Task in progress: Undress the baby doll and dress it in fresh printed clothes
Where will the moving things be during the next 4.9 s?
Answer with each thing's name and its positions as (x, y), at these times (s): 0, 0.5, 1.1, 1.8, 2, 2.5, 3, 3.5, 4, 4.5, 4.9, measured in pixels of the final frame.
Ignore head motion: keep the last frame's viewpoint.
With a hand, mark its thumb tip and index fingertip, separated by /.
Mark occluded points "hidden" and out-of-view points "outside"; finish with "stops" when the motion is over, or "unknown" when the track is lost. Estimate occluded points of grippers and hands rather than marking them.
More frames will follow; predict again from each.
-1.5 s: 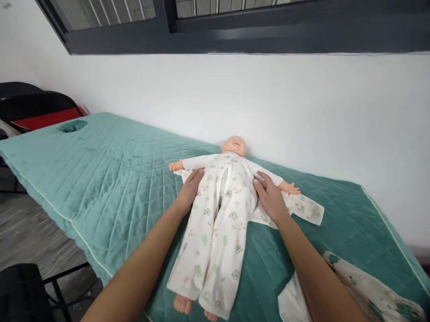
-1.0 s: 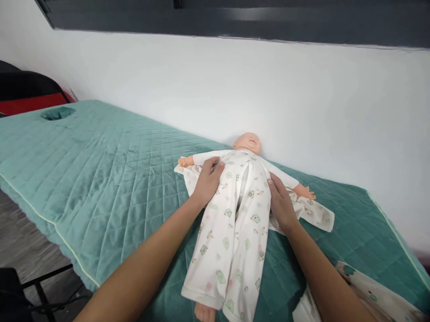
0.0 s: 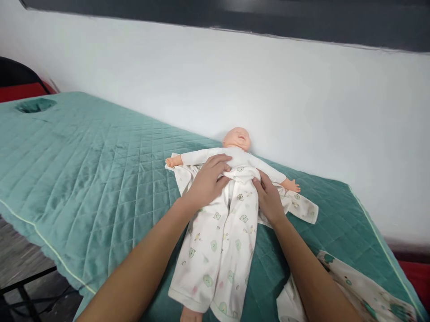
white pants with pastel print: (220, 234) (219, 246) (217, 245) (218, 247) (214, 254) (218, 237) (215, 247) (215, 259) (205, 285) outside hidden
left hand: (228, 175)/(231, 174) (230, 180)/(236, 180) (217, 182)/(210, 182) (208, 198)/(204, 191) (208, 196)/(205, 192) (212, 182)/(212, 180) (204, 203)/(202, 202) (202, 231)/(202, 218) (189, 256)/(191, 256) outside/(178, 321) unknown
right hand: (254, 178)/(252, 169) (238, 188)/(247, 184) (239, 190)/(249, 196) (250, 197)/(265, 214) (245, 214)/(262, 232) (236, 222)/(247, 201) (239, 223)/(240, 220) (235, 251)/(241, 262) (206, 319)/(224, 277) outside unknown

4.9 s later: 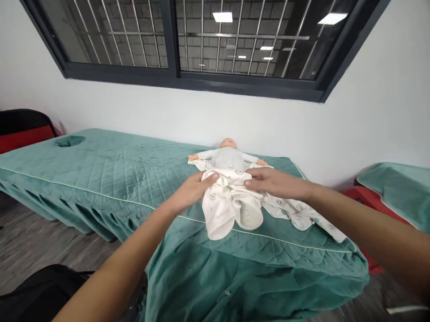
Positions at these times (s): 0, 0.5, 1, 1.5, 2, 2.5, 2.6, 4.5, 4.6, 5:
baby doll with white cloth body: (228, 161) (228, 161) (228, 161) (228, 161) (228, 161) (228, 161) (228, 161) (234, 169) (232, 164) (226, 154)
white pants with pastel print: (230, 202) (225, 170) (231, 209) (218, 199) (227, 193) (201, 166) (200, 169) stops
left hand: (220, 173)/(220, 182) (197, 102)/(193, 109) (189, 91)/(185, 123) (196, 139)/(184, 144) (184, 111)/(161, 120) (220, 92)/(218, 83) (219, 107)/(210, 87) unknown
right hand: (243, 183)/(245, 189) (259, 105)/(266, 123) (295, 111)/(297, 132) (276, 142)/(274, 156) (264, 121)/(268, 130) (206, 113)/(220, 112) (207, 112)/(220, 112) (234, 143)/(241, 142) (232, 144)/(237, 144) unknown

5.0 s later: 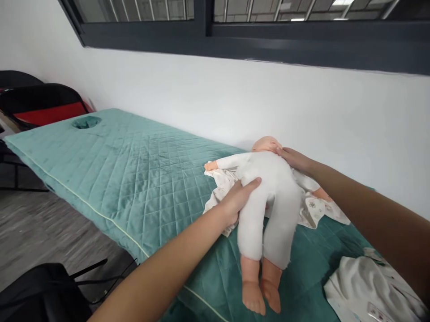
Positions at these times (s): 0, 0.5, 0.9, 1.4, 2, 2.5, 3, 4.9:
baby doll with white cloth body: (269, 182) (194, 158) (183, 151) (180, 154) stops
white pants with pastel print: (217, 202) (217, 202) (217, 202) (217, 202) (285, 264) hidden hidden outside
white shirt with pastel print: (312, 208) (312, 208) (312, 208) (312, 208) (287, 201) outside hidden outside
left hand: (263, 178)/(263, 180) (175, 154)/(186, 164) (168, 148)/(176, 157) (158, 153)/(160, 152) (261, 246)/(263, 236) outside/(374, 318) unknown

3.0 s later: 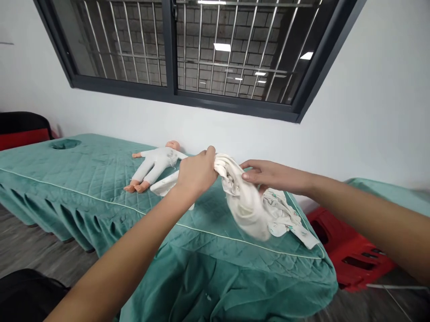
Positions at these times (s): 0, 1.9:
white pants with pastel print: (173, 185) outside
white shirt with pastel print: (243, 199) outside
left hand: (213, 165)/(210, 159) outside
right hand: (240, 175)/(236, 174) (220, 215)/(217, 210)

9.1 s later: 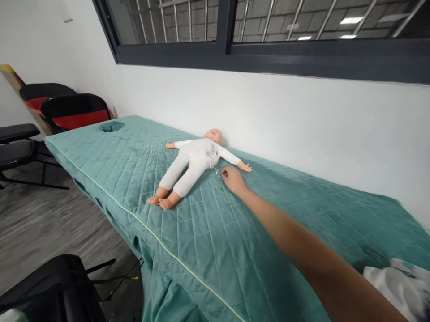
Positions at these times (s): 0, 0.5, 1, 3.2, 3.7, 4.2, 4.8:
white shirt with teal print: (393, 291) (393, 291) outside (317, 319) hidden outside (386, 259)
cream pants with teal print: (413, 271) (413, 271) (413, 271) hidden outside stops
right hand: (223, 175)/(220, 174) (374, 304)/(359, 277) outside unknown

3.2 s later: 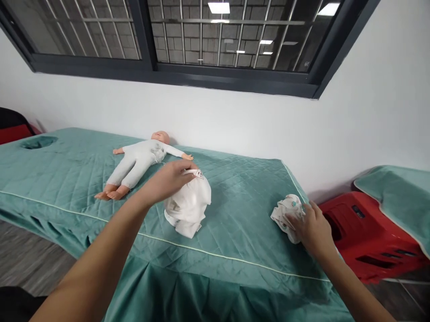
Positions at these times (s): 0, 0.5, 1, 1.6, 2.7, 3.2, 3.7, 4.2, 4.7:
white shirt with teal print: (189, 203) (203, 204) (214, 193) (212, 170) (214, 214) (216, 201) (219, 186) (220, 185) (217, 182)
left hand: (198, 176)/(198, 180) (215, 163)/(218, 170) (191, 153)/(201, 152) (162, 141)/(170, 132) (201, 192)/(199, 187) (206, 179)/(203, 168) (211, 167)/(208, 162) (211, 171)/(204, 166) (210, 182)/(203, 175)

